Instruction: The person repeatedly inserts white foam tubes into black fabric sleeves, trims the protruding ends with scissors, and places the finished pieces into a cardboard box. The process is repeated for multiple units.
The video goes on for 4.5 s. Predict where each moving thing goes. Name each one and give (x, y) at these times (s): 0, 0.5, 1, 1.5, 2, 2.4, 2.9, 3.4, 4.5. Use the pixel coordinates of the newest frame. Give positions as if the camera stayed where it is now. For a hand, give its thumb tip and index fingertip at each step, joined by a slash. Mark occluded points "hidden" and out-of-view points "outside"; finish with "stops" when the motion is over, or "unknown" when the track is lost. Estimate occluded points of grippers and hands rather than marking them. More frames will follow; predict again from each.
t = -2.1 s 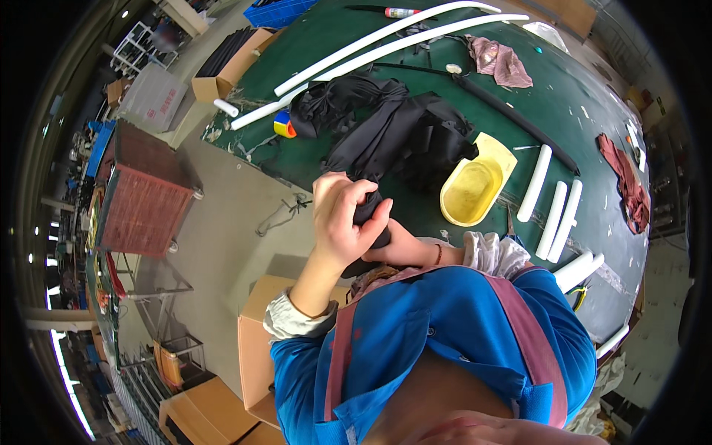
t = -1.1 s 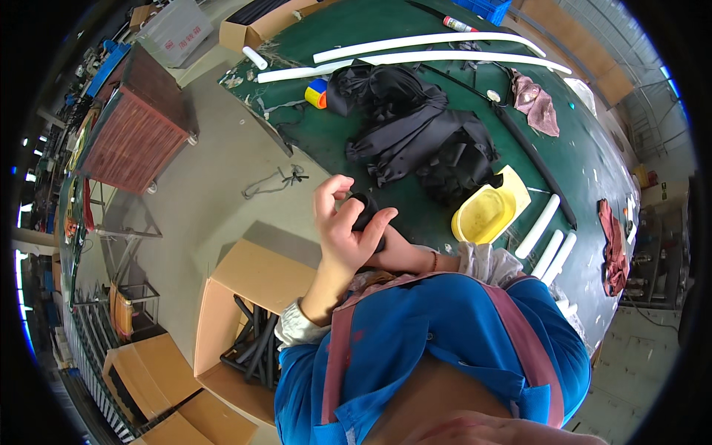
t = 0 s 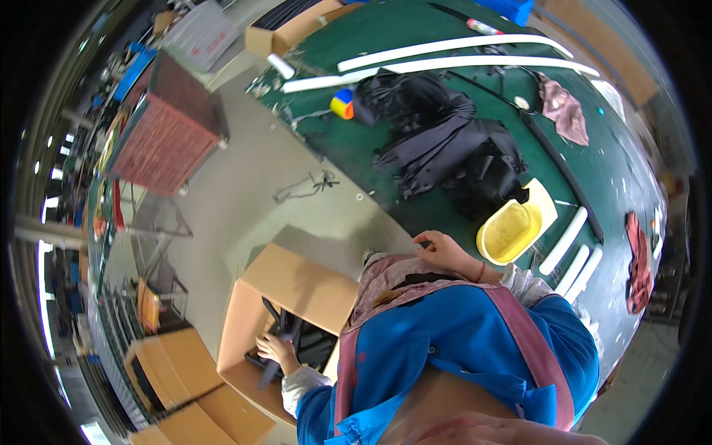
long white foam tube: (458, 43) (458, 43) (458, 43) (458, 45) (547, 111) (602, 267) (544, 348) (518, 324) (551, 384)
black fabric sleeve: hidden hidden hidden hidden hidden hidden (444, 162) (396, 166) (457, 179)
left hand: (287, 338)/(265, 331) (329, 177)/(326, 170) (370, 77)/(370, 72) (370, 73)/(369, 63) (423, 149)/(438, 137) (429, 164)/(432, 168) (423, 182)/(422, 177) (412, 160)/(417, 158) (444, 191)/(448, 180)
right hand: (417, 253)/(416, 242) (419, 215)/(421, 209) (422, 186)/(426, 186) (424, 169)/(427, 171) (480, 117)/(481, 111) (519, 195)/(533, 174) (498, 253)/(540, 226) (409, 173)/(411, 161) (462, 191)/(462, 183)

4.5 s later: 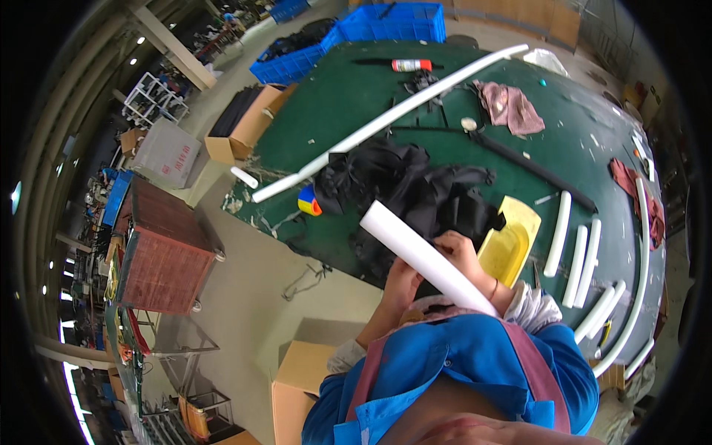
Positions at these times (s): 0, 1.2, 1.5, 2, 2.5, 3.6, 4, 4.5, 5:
long white foam tube: (590, 376) (598, 371) (597, 375) (597, 378) (593, 382) (592, 386) (597, 382) (604, 374) (607, 371)
black fabric sleeve: (428, 243) (424, 255) (406, 253) (402, 247) (370, 191) (404, 209) (405, 219) (415, 225) (385, 226)
left hand: (420, 259)/(421, 246) (430, 253)/(424, 250) (418, 249)/(414, 240) (400, 237)/(397, 235) (364, 201)/(355, 205) (411, 226)/(406, 229) (419, 236)/(420, 231) (422, 258)/(432, 251) (402, 217)/(397, 211)
right hand: (436, 251)/(434, 243) (426, 247)/(435, 242) (418, 260)/(418, 251) (431, 255)/(418, 238) (425, 277)/(419, 233) (421, 239)/(427, 236) (422, 247)/(424, 219) (429, 243)/(434, 231) (421, 270)/(419, 258)

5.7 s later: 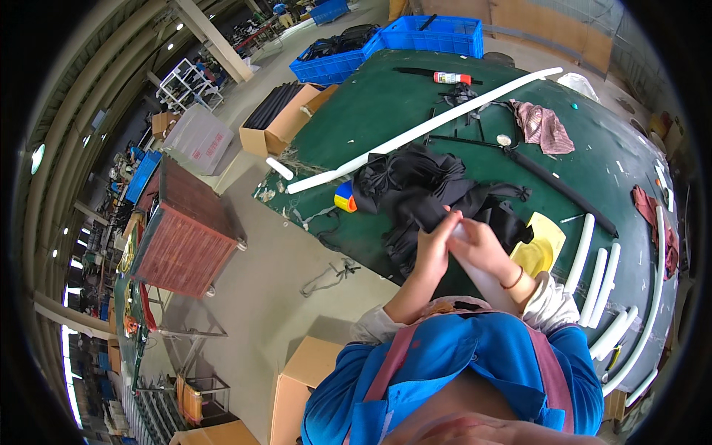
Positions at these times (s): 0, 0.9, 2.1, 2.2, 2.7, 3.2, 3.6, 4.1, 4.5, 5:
long white foam tube: (606, 389) (581, 392) (591, 378) (591, 376) (590, 377) (596, 384) (604, 391) (602, 396) (601, 408) (600, 412)
black fabric sleeve: (426, 212) (408, 202) (394, 174) (422, 181) (415, 194) (417, 201) (419, 222) (427, 231) (455, 252) (459, 269)
left hand: (449, 215)/(448, 207) (435, 217)/(438, 214) (435, 209)/(438, 200) (466, 231)/(465, 223) (457, 226)/(456, 220) (436, 208)/(434, 197) (436, 218)/(430, 208) (387, 222)/(416, 192) (418, 219)/(410, 192) (413, 213)/(417, 198)
right hand: (448, 241)/(452, 228) (444, 263)/(451, 251) (449, 283)/(466, 238) (451, 258)/(473, 218) (451, 259)/(460, 235) (451, 270)/(454, 266) (468, 291)/(465, 287) (464, 275)/(451, 267) (461, 247)/(442, 240) (460, 235)/(432, 251)

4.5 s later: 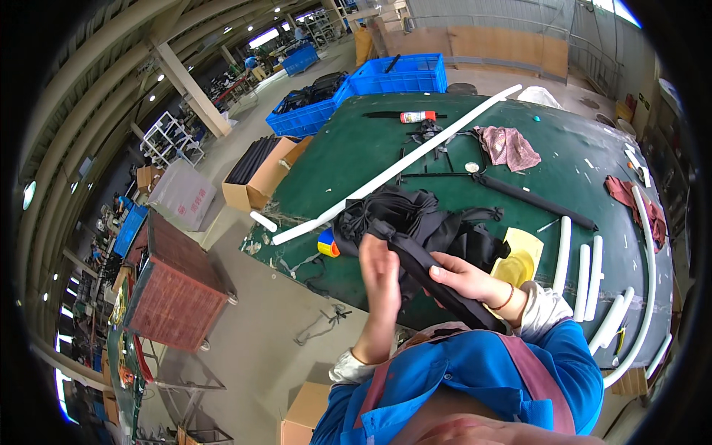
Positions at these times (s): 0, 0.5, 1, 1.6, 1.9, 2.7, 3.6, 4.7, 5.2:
long white foam tube: (607, 382) (608, 386) (607, 389) (613, 382) (614, 381) (442, 324) (427, 357) (645, 319) (633, 340)
black fabric sleeve: (428, 275) (435, 289) (429, 287) (427, 293) (430, 291) (420, 316) (407, 355) (440, 331) (444, 317)
left hand: (390, 250)/(381, 228) (385, 246)/(387, 233) (372, 245)/(383, 238) (379, 266)/(387, 250) (389, 268)/(397, 246) (394, 314)/(395, 306) (398, 353)/(386, 349) (411, 334)/(401, 333) (398, 313)/(397, 305)
right hand: (432, 268)/(416, 267) (430, 258)/(407, 277) (402, 240)/(396, 246) (405, 249)/(406, 253) (404, 255)/(402, 250) (423, 303)/(415, 292) (395, 347)/(386, 342) (419, 318)/(421, 317) (425, 307)/(423, 291)

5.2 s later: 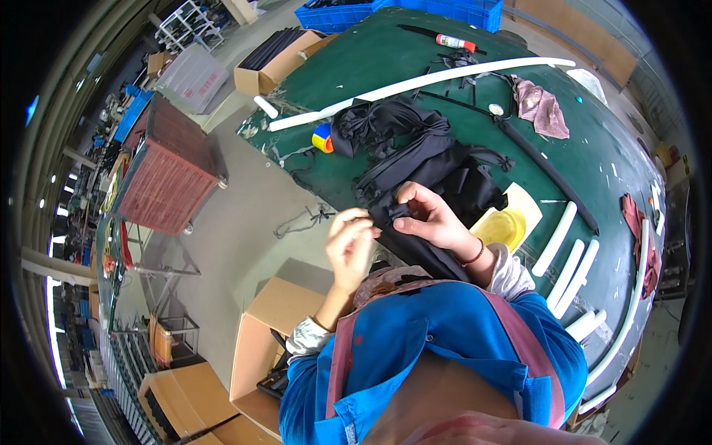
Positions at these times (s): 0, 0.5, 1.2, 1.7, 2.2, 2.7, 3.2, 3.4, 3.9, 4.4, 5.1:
long white foam tube: (592, 376) (575, 369) (572, 358) (573, 359) (561, 348) (562, 347) (558, 353) (561, 353) (568, 360) stops
black fabric sleeve: (414, 245) (390, 203) (376, 180) (359, 194) (350, 146) (346, 140) (351, 145) (357, 138) (344, 171) (352, 183) (356, 197)
left hand: (368, 225)/(369, 216) (344, 142)/(358, 147) (349, 146)/(369, 151) (311, 128)/(312, 132) (325, 147)/(363, 145) (373, 160)/(376, 155) (384, 172)/(387, 164) (391, 184)/(398, 175) (298, 100)/(303, 98) (286, 94)/(310, 96) (302, 132)/(305, 131)
right hand: (397, 227)/(400, 209) (393, 218)/(386, 220) (394, 229)/(397, 217) (394, 241)/(395, 230) (401, 227)/(394, 218) (394, 223)/(388, 224) (406, 208)/(393, 213) (396, 205)/(395, 190) (385, 229)/(381, 220) (369, 224)/(364, 218) (369, 221)/(367, 227)

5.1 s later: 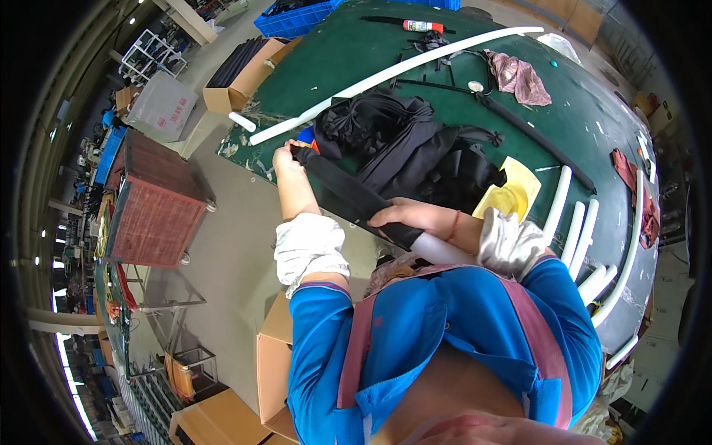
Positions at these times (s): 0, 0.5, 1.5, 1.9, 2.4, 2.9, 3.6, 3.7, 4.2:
long white foam tube: (596, 320) (596, 327) (537, 287) (490, 263) (509, 268) (522, 271) (521, 276) (517, 275) (497, 200)
black fabric sleeve: (356, 198) (391, 183) (345, 193) (345, 173) (337, 180) (330, 189) (326, 205) (327, 205) (351, 240)
left hand: (287, 140)/(290, 139) (313, 126)/(317, 128) (224, 137)/(237, 136) (291, 120)/(292, 127) (259, 122)/(258, 126) (218, 151)/(220, 155) (206, 161)/(209, 168) (209, 164)/(212, 172) (272, 233)/(250, 223)
right hand: (379, 221)/(376, 227) (389, 208)/(388, 219) (432, 252)/(429, 247) (364, 210)/(365, 219) (391, 228)/(394, 239) (421, 239)/(424, 254) (432, 263)/(433, 268) (437, 262)/(431, 263) (465, 220)/(454, 205)

